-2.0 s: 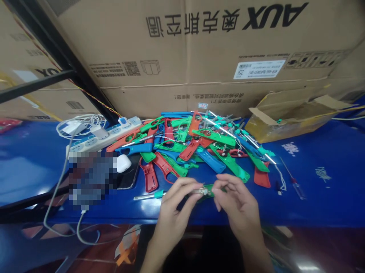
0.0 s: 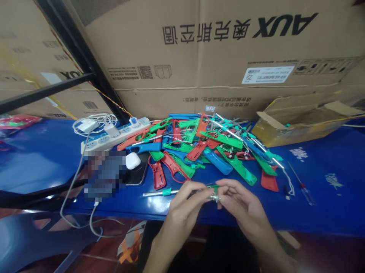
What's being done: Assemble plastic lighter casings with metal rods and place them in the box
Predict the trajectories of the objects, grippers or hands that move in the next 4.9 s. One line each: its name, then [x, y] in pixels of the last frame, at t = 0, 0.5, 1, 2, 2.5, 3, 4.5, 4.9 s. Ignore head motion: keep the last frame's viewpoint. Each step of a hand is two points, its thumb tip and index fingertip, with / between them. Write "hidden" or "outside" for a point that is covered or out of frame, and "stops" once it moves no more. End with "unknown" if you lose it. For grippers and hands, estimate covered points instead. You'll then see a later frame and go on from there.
clear lighter fuel tank: [211, 196] [221, 199] [244, 188] [231, 193] [228, 194] stops
left hand: [205, 200]/[217, 191] [213, 201]/[224, 189] [211, 180]/[216, 177] [208, 188]/[210, 189] [208, 191]/[213, 190] [209, 192]/[214, 192] [211, 195]/[215, 194] [210, 195]/[213, 197]
right hand: [221, 197]/[216, 186] [220, 206]/[217, 181] [238, 188]/[231, 177] [223, 196]/[217, 188] [222, 198]/[216, 190] [221, 198]/[215, 191] [223, 197]/[222, 192] [222, 197]/[219, 195]

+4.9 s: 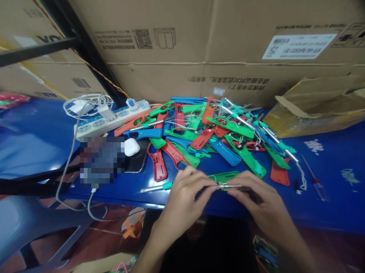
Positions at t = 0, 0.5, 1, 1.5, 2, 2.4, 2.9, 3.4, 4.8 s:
green lighter casing with metal rod: [216, 179] [216, 179] [216, 179] [210, 180] [210, 182] [212, 183] [211, 182] [210, 181] [211, 188]
clear lighter fuel tank: [235, 187] [237, 190] [236, 191] [232, 181] [234, 174] [231, 178] [229, 178] [227, 178] [235, 183]
green casing cover: [250, 159] [250, 159] [250, 159] [250, 159] [250, 159] [250, 159] [250, 159] [250, 159] [254, 153]
left hand: [216, 187]/[219, 189] [217, 188]/[221, 191] [216, 187]/[220, 190] [210, 187]/[210, 174] [214, 189]/[209, 177] [211, 190]/[209, 179] [210, 191]/[210, 178] [209, 190]/[209, 177] [199, 184]/[201, 173]
right hand: [228, 190]/[225, 187] [229, 192]/[228, 189] [228, 192]/[225, 189] [228, 183]/[226, 180] [230, 176]/[227, 173] [234, 179]/[227, 175] [231, 179]/[224, 176] [235, 192]/[224, 178] [265, 160]/[260, 159]

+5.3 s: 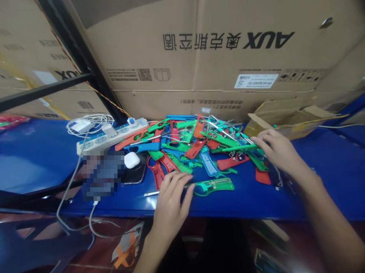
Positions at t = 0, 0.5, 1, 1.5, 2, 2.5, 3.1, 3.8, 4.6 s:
green lighter casing with metal rod: [204, 187] [204, 186] [203, 187] [215, 187] [215, 187] [215, 187] [202, 189] [197, 189] [197, 190]
green casing cover: [244, 148] [240, 144] [241, 139] [236, 142] [239, 146] [233, 162] [224, 186] [206, 186] [207, 188]
left hand: [192, 186]/[195, 178] [192, 186]/[196, 179] [191, 186]/[195, 178] [229, 159]/[225, 151] [236, 144]/[231, 143] [209, 165]/[210, 158] [209, 200]/[206, 180] [183, 190]/[189, 183] [185, 191]/[189, 185]
right hand: [250, 140]/[257, 148] [244, 145]/[244, 149] [242, 143]/[252, 143] [235, 137]/[247, 153] [241, 140]/[238, 148] unknown

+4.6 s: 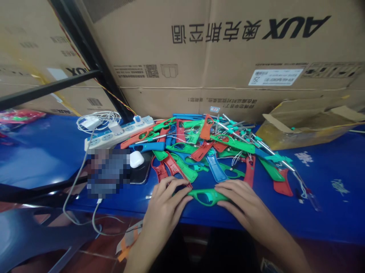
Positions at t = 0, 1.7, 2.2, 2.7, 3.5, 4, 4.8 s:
green lighter casing with metal rod: [202, 197] [191, 209] [186, 222] [197, 215] [216, 220] [228, 228] [192, 174]
green casing cover: [213, 197] [206, 217] [198, 237] [198, 238] [210, 228] [221, 239] [191, 188]
left hand: [189, 196]/[194, 190] [173, 210]/[162, 186] [188, 204]/[197, 209] [198, 203]/[211, 225] [222, 222]/[226, 222] [242, 240]/[233, 206] [201, 186]/[203, 187]
right hand: [219, 203]/[214, 193] [212, 224]/[217, 243] unknown

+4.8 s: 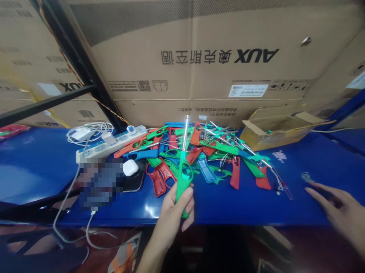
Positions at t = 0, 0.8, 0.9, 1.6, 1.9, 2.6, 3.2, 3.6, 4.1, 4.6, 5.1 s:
green lighter casing with metal rod: [184, 176] [177, 175] [176, 176] [173, 173] [174, 170] [170, 167] [168, 169] [170, 167] [173, 168] stops
green casing cover: [184, 190] [179, 186] [178, 187] [175, 185] [178, 182] [177, 179] [177, 179] [180, 178] stops
screwdriver with red and clear handle: [285, 186] [285, 186] [285, 186] [285, 186] [285, 186] [285, 186] [285, 186] [285, 186] [270, 186] [248, 186] [215, 184]
left hand: [192, 186]/[195, 188] [175, 169]/[186, 168] [174, 170]/[185, 168] [168, 173]/[181, 172] [173, 174]/[183, 178] [172, 176]/[182, 175] [182, 178]/[181, 171] [186, 178]/[183, 169] [187, 178]/[184, 168] [185, 179]/[186, 172] [187, 178]/[188, 179]

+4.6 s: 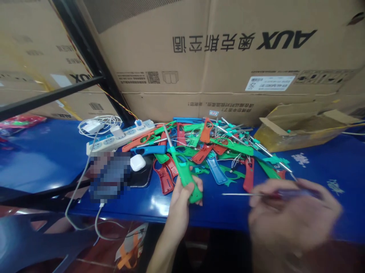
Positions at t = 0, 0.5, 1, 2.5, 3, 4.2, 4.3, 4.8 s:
green casing cover: [189, 183] [190, 180] [190, 180] [188, 178] [188, 179] [188, 177] stops
screwdriver with red and clear handle: [273, 195] [232, 188] [233, 186] [220, 182] [222, 191] [228, 193] [226, 190] [223, 189]
left hand: [194, 179]/[195, 171] [197, 178]/[198, 179] [197, 179]/[198, 179] [195, 178]/[196, 182] [195, 179]/[195, 180] stops
right hand: [308, 198]/[303, 185] [246, 186]/[244, 180] [249, 185]/[246, 177] [228, 181]/[240, 173] [233, 195]/[234, 183] [231, 190]/[231, 182] [235, 189]/[230, 179] [234, 190]/[232, 173]

